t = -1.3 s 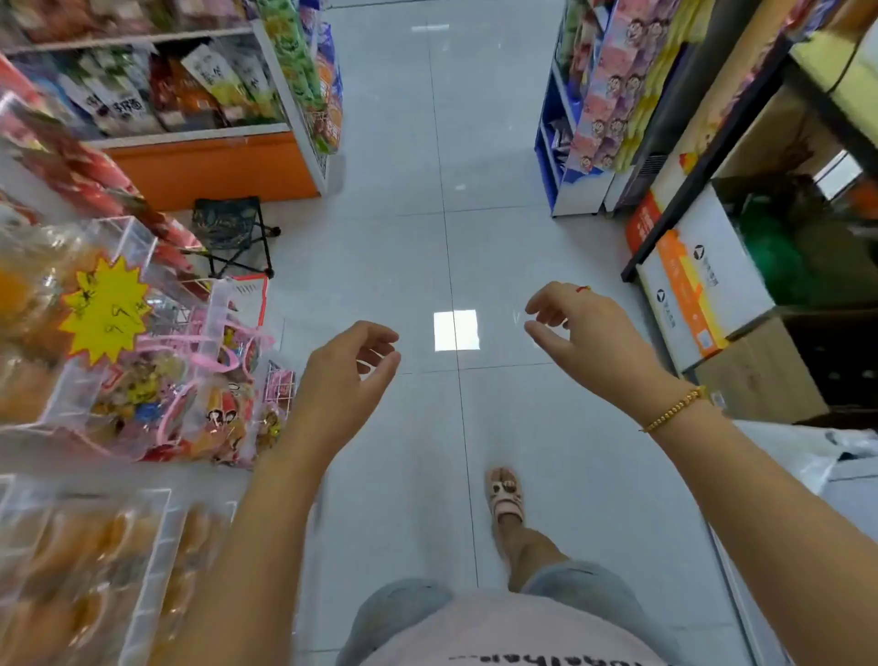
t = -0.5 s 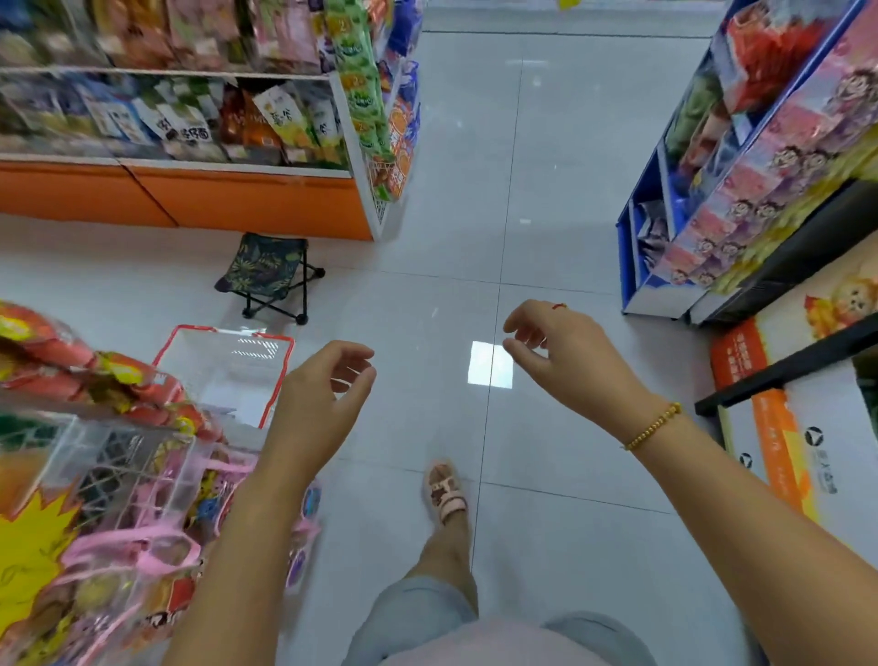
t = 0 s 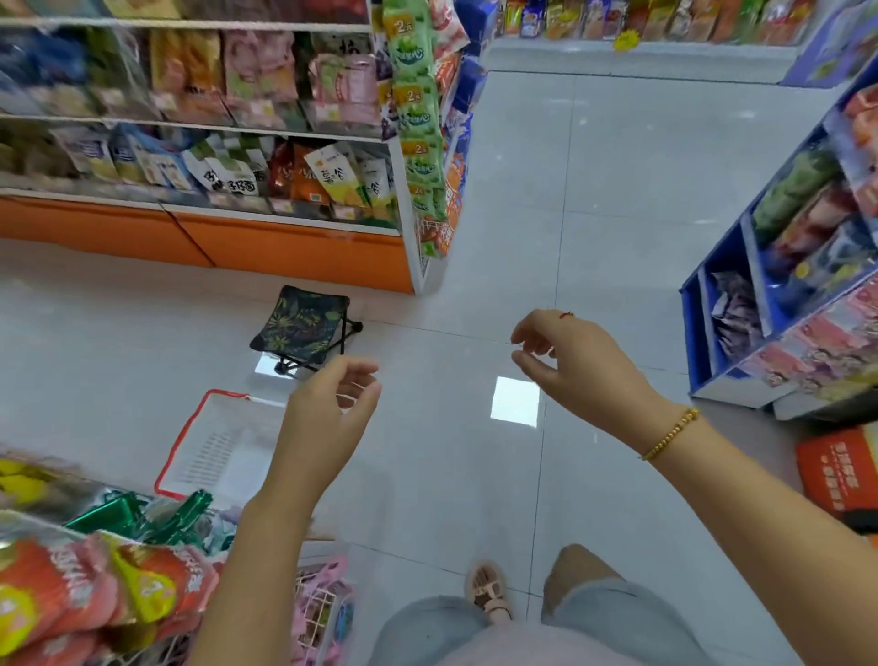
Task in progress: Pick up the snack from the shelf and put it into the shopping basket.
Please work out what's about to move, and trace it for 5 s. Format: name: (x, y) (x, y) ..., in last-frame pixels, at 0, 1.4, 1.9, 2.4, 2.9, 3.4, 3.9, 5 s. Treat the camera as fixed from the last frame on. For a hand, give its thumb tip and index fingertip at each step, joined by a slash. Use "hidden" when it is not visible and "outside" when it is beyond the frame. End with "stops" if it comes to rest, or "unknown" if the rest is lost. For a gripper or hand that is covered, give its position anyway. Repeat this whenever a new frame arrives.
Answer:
green cracker pack: hidden (158, 532) (158, 532) (158, 532) (158, 532) (158, 532) (166, 525) (198, 411)
green cracker pack: hidden (87, 514) (87, 514) (87, 514) (87, 514) (87, 514) (107, 534) (111, 429)
left hand: (374, 385)/(379, 370) (103, 282)/(94, 278) (39, 348)/(30, 352) (28, 395)/(20, 399) (72, 431)/(66, 435) (168, 500)/(179, 514) (171, 507)/(196, 510) (216, 413)/(196, 402)
right hand: (516, 353)/(514, 341) (127, 191)/(111, 188) outside outside outside (74, 492)/(61, 517) (94, 515)/(84, 532) (96, 419)/(102, 438)

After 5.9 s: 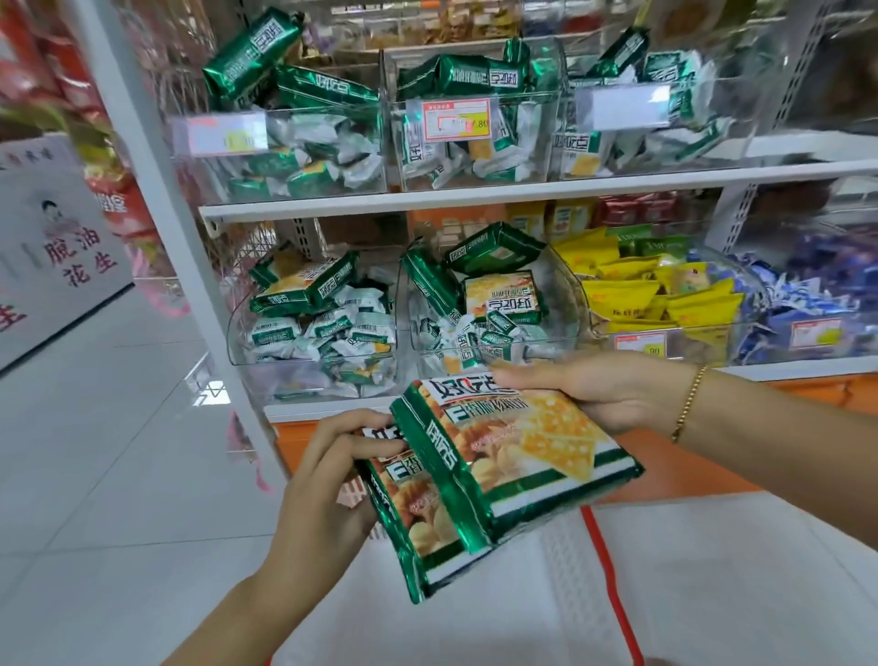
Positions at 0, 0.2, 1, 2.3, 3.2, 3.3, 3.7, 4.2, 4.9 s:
green cracker pack: (418, 515) (409, 510) (427, 497) (387, 584) hidden hidden hidden hidden hidden
green cracker pack: (514, 450) (519, 457) (438, 444) (387, 539) (369, 507) stops
green cracker pack: (305, 284) (305, 284) (305, 284) (305, 284) (305, 284) (305, 284) (305, 284) (314, 282) (338, 275)
green cracker pack: (432, 282) (432, 282) (432, 282) (432, 282) (432, 282) (432, 282) (432, 282) (424, 265) (436, 248)
left hand: (385, 489)/(411, 445) (422, 474)/(411, 429) (375, 465)/(400, 454) (385, 554)/(370, 574) (403, 481)/(409, 499) (385, 432)/(390, 442) (281, 270)/(270, 275) (318, 271)/(274, 278) (319, 277)/(319, 284)
right hand: (492, 384)/(477, 400) (524, 399)/(491, 406) (460, 439)/(451, 439) (563, 479)/(556, 459) (507, 450)/(517, 452) (476, 424)/(494, 423) (440, 305)/(447, 279) (421, 292)/(442, 264) (440, 260)/(437, 221)

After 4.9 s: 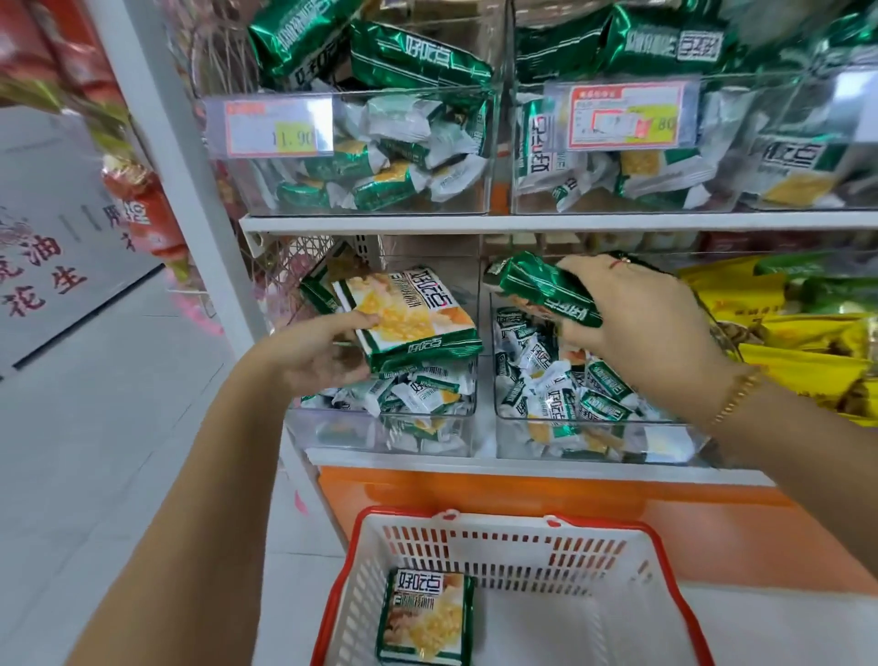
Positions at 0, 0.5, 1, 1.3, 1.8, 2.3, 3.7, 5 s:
green cracker pack: (409, 317) (379, 530) (471, 665) (441, 653) outside (415, 662) (418, 660) (416, 630)
green cracker pack: (543, 290) (593, 457) (543, 601) (493, 586) (467, 611) (416, 611) (426, 609) (411, 629)
left hand: (386, 321)/(384, 324) (362, 622)/(367, 546) outside/(474, 635) outside/(472, 642) outside outside/(444, 660) (431, 661)/(432, 660) (334, 290)/(331, 299)
right hand: (554, 315)/(554, 258) (619, 459)/(586, 397) (508, 541)/(479, 504) (466, 530)/(445, 457) (508, 611)/(463, 559) (545, 545)/(551, 554) (438, 636)/(437, 624) (464, 336)/(457, 329)

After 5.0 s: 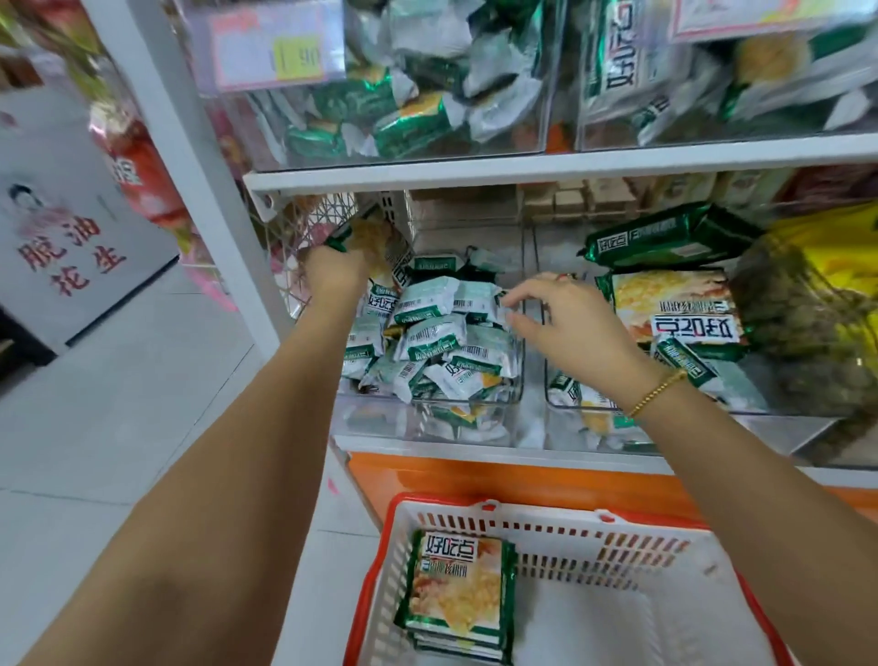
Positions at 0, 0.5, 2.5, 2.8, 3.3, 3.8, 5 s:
green cracker pack: (370, 244) (367, 239) (463, 642) (474, 647) (456, 617) (443, 615) hidden
green cracker pack: (669, 236) (661, 238) (488, 594) (494, 599) (462, 565) (442, 564) (444, 557)
green cracker pack: (675, 309) (675, 309) (675, 309) (675, 309) (675, 309) (675, 309) (652, 292)
left hand: (358, 260)/(355, 269) (364, 250)/(351, 248) outside/(473, 630) outside/(459, 663) outside/(362, 637) outside/(348, 627) (482, 310)/(482, 308)
right hand: (509, 309)/(500, 301) (684, 269)/(728, 225) (533, 643)/(551, 571) (522, 645)/(514, 627) (481, 589)/(488, 567) (449, 583)/(476, 543) (655, 290)/(671, 295)

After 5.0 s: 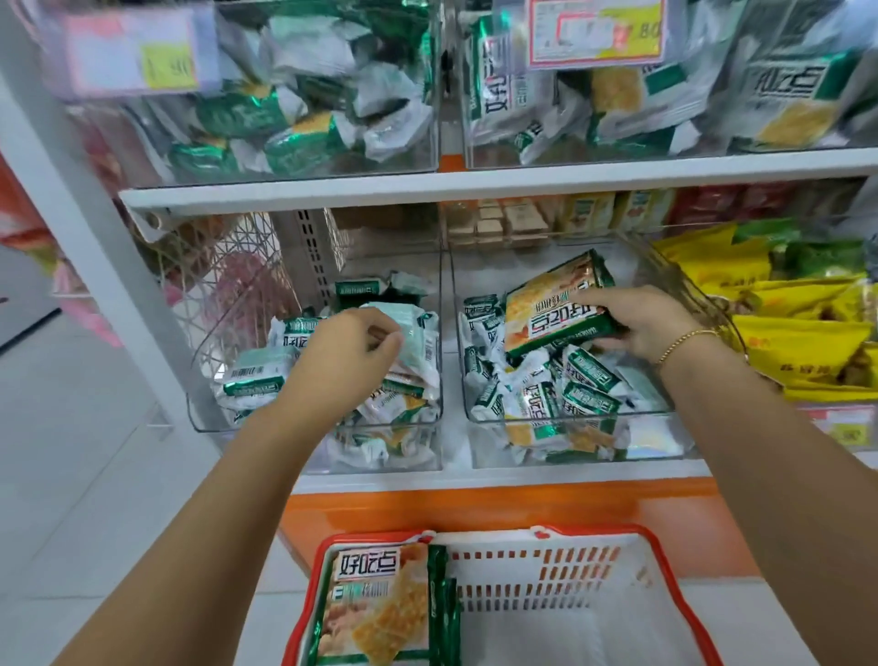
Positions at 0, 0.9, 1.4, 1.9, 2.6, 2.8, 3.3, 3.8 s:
green cracker pack: (560, 305) (423, 397) (224, 423) (245, 436) (237, 426) (244, 423) (262, 428) (353, 603)
green cracker pack: (359, 291) (359, 291) (344, 287) (329, 283) (330, 278) (320, 284) (230, 292) (481, 399)
left hand: (397, 327)/(399, 327) (360, 382)/(382, 382) (139, 430)/(173, 429) (174, 456)/(211, 436) (171, 446)/(201, 422) (187, 445)/(210, 422) (199, 460)/(221, 435) (310, 612)/(321, 576)
right hand: (561, 302)/(576, 307) (428, 295)/(415, 313) (333, 332)/(328, 314) (344, 346)/(319, 318) (347, 315)/(330, 286) (348, 278)/(314, 269) (307, 340)/(237, 319) (451, 353)/(408, 337)

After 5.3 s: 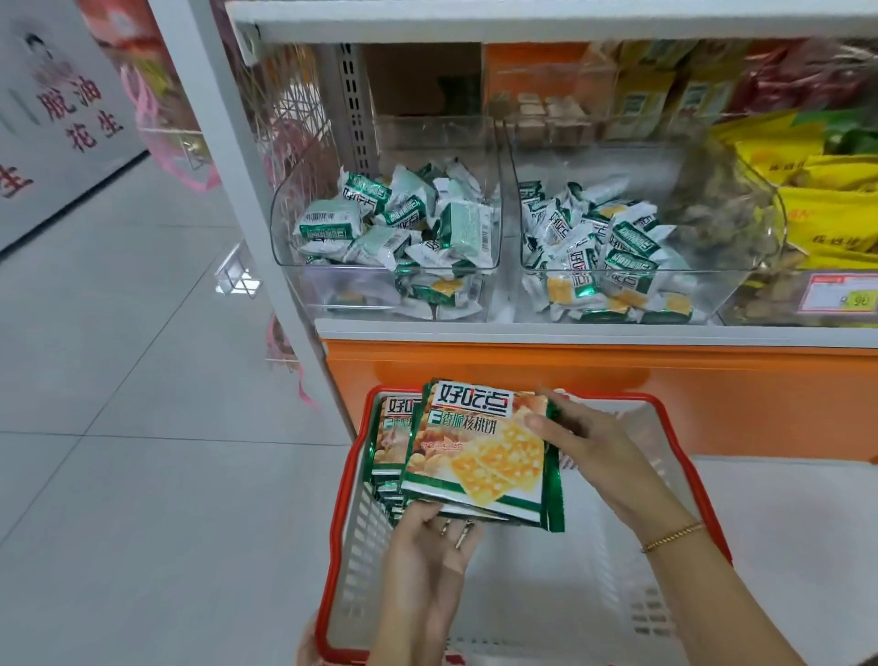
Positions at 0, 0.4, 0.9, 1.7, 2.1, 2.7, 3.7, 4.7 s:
green cracker pack: (473, 505) (461, 503) (562, 598) (506, 607) (497, 611) (427, 611) hidden hidden
green cracker pack: (483, 450) (471, 445) (546, 540) (500, 556) (492, 571) (427, 573) (474, 545) (474, 545)
small white and green snack packets: (631, 231) (631, 231) (631, 231) hidden hidden hidden (633, 226) (662, 208)
left hand: (461, 506)/(454, 489) (443, 501)/(444, 482) (353, 508)/(313, 495) (366, 517)/(351, 505) (365, 517)/(351, 503) (366, 521)/(348, 500) (575, 296)/(565, 254) (464, 219)/(439, 192)
right hand: (522, 417)/(526, 384) (510, 475)/(486, 445) (568, 544)/(567, 538) (525, 568)/(510, 575) (516, 588)/(508, 576) (439, 579)/(461, 569) (599, 284)/(626, 211) (651, 230)/(644, 190)

